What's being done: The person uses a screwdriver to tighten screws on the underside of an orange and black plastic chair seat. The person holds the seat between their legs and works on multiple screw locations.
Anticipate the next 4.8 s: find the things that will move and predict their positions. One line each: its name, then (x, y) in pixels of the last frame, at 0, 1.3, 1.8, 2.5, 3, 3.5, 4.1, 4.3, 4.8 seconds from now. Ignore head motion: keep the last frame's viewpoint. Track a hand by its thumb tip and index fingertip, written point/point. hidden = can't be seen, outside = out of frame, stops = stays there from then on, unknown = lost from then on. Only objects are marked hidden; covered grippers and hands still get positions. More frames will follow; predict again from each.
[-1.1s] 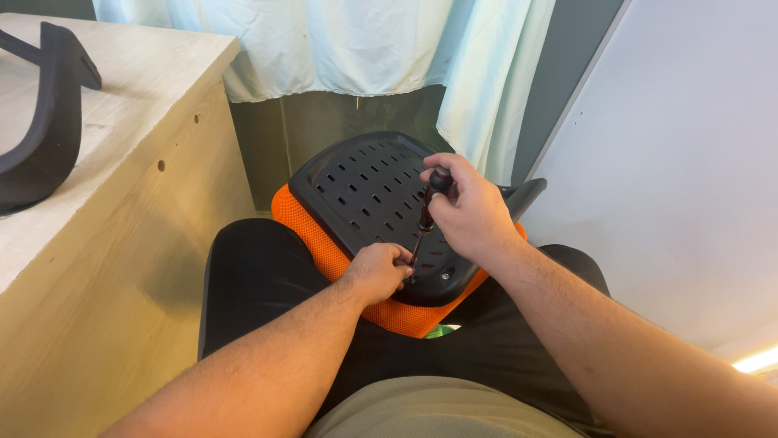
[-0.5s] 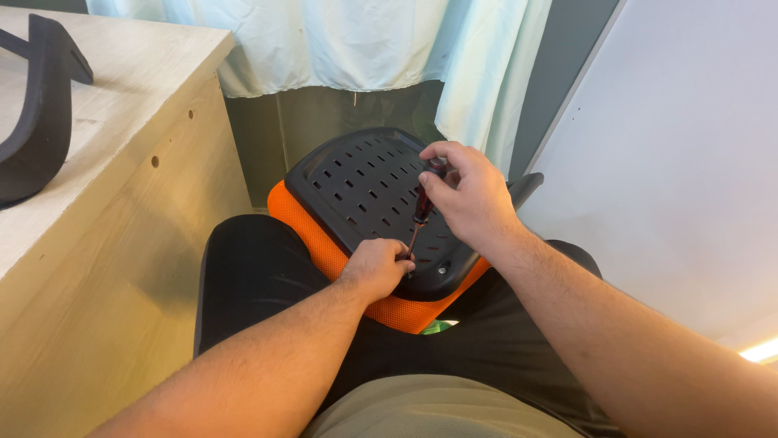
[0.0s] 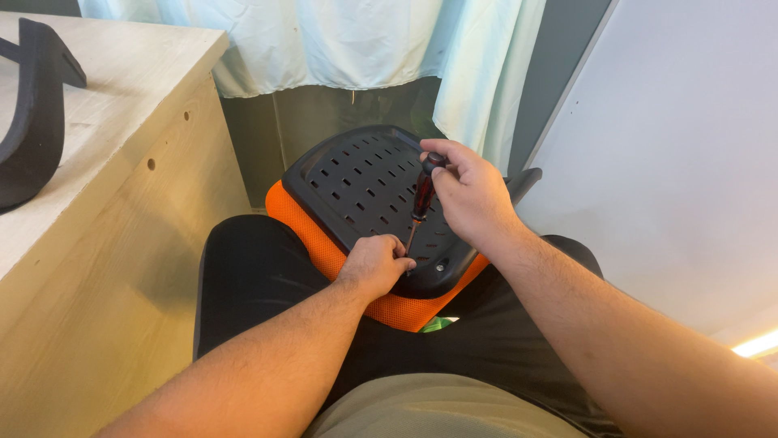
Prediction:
left hand: (410, 267)/(400, 261) (418, 270)/(408, 264) (419, 271)/(402, 264) (412, 274)/(405, 266) (414, 266)/(418, 262) (417, 271)/(400, 266) (415, 266)/(415, 262) (413, 269)/(409, 261) (415, 268)/(407, 262)
right hand: (432, 167)/(423, 146) (426, 187)/(423, 157) (421, 176)/(420, 149) (430, 171)/(419, 148) (417, 169)/(417, 143) (428, 166)/(417, 143) (426, 168)/(419, 143) (415, 167)/(410, 146) (419, 166)/(412, 144)

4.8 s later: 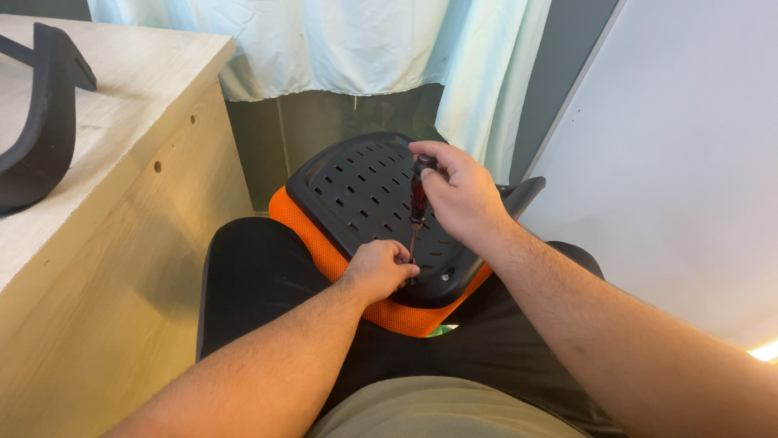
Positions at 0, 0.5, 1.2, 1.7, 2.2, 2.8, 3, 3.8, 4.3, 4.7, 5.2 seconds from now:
screwdriver with dark red handle: (418, 204) (418, 205) (455, 223) (448, 228) (446, 229) (439, 215) (435, 215) (426, 206) (440, 207) (434, 208) (457, 221)
orange and black chair seat: (382, 221) (382, 221) (382, 221) (382, 221) (392, 222) (387, 219) (389, 217) (403, 216) (404, 217) (414, 217) (417, 222)
left hand: (416, 272)/(408, 266) (409, 261)/(410, 259) (387, 255)/(385, 247) (391, 258)/(388, 236) (429, 265)/(415, 265) (406, 230)/(390, 246) (414, 264)/(405, 232) (338, 224)/(312, 181) (416, 230)/(409, 210) (395, 208)/(391, 203) (433, 242)/(387, 196)
right hand: (423, 171)/(416, 149) (424, 178)/(426, 147) (469, 207)/(478, 190) (464, 215)/(472, 198) (460, 216)/(469, 201) (453, 218)/(461, 197) (448, 218)/(458, 197) (440, 215)/(456, 206) (454, 207)/(470, 201) (447, 210)/(459, 206) (464, 216)/(464, 212)

